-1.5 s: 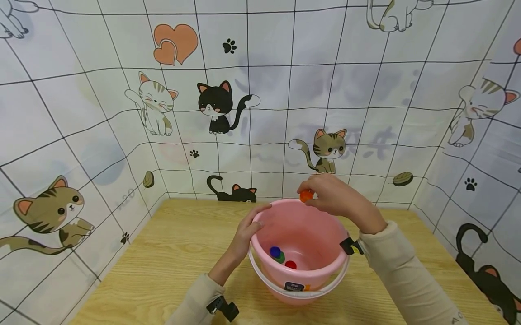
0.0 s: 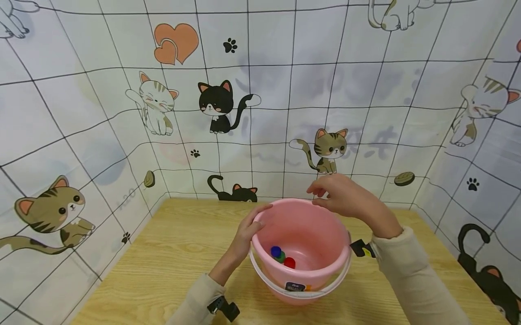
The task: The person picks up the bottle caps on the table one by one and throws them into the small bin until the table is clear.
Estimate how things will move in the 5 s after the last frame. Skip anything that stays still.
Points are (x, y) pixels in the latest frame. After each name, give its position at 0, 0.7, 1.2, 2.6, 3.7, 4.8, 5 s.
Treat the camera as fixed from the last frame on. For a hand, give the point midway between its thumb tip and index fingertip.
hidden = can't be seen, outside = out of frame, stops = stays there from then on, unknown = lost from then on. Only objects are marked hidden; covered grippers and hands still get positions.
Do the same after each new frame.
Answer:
right hand: (314, 200) (335, 201) (356, 208) (377, 226) (379, 237) (381, 241) (381, 242)

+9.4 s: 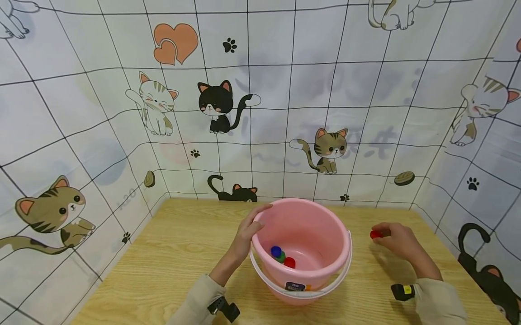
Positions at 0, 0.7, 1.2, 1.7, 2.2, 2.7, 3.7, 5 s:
red bottle cap: (375, 235) (373, 231) (373, 230) (371, 229) (368, 229) (365, 227) (358, 223) (342, 203)
right hand: (377, 235) (375, 232) (374, 231) (371, 231) (368, 230) (365, 228) (357, 225) (342, 204)

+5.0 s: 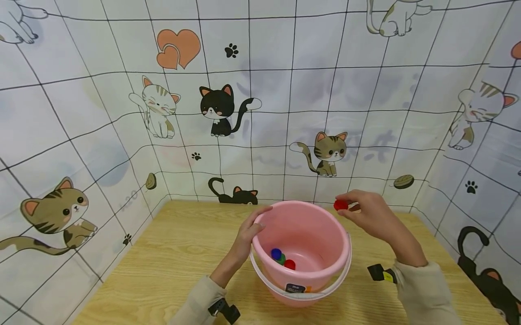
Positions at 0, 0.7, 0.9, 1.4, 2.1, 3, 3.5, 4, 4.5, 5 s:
red bottle cap: (341, 205) (328, 196) (324, 193) (316, 190) (309, 190) (309, 190) (309, 190) (306, 204) hidden hidden
right hand: (342, 206) (328, 198) (324, 196) (316, 194) (310, 192) (310, 192) (309, 192) (309, 191) (310, 192) (317, 192)

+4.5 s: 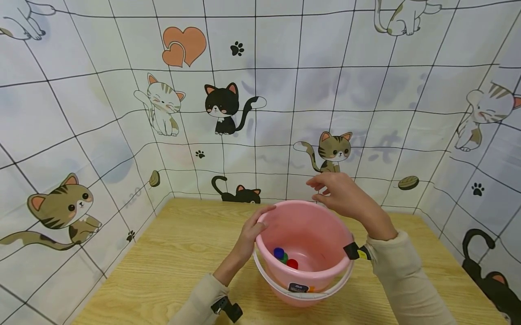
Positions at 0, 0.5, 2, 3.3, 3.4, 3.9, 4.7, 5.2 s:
right hand: (314, 191) (321, 192) (350, 221) (381, 225) (384, 223) (385, 228) (384, 230) (388, 236)

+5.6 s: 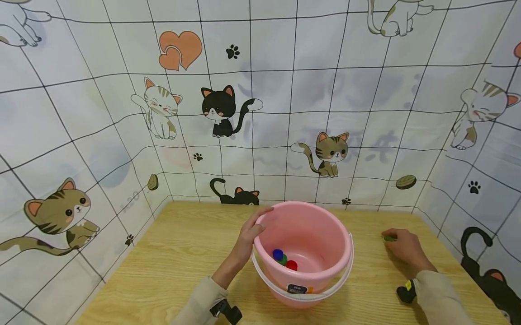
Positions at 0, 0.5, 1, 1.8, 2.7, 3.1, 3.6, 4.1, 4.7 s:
light green bottle cap: (388, 237) (385, 240) (372, 238) (359, 229) (356, 228) (357, 227) (358, 226) (363, 224) (364, 223)
right hand: (388, 237) (384, 241) (371, 238) (358, 231) (354, 230) (355, 230) (357, 228) (362, 225) (364, 224)

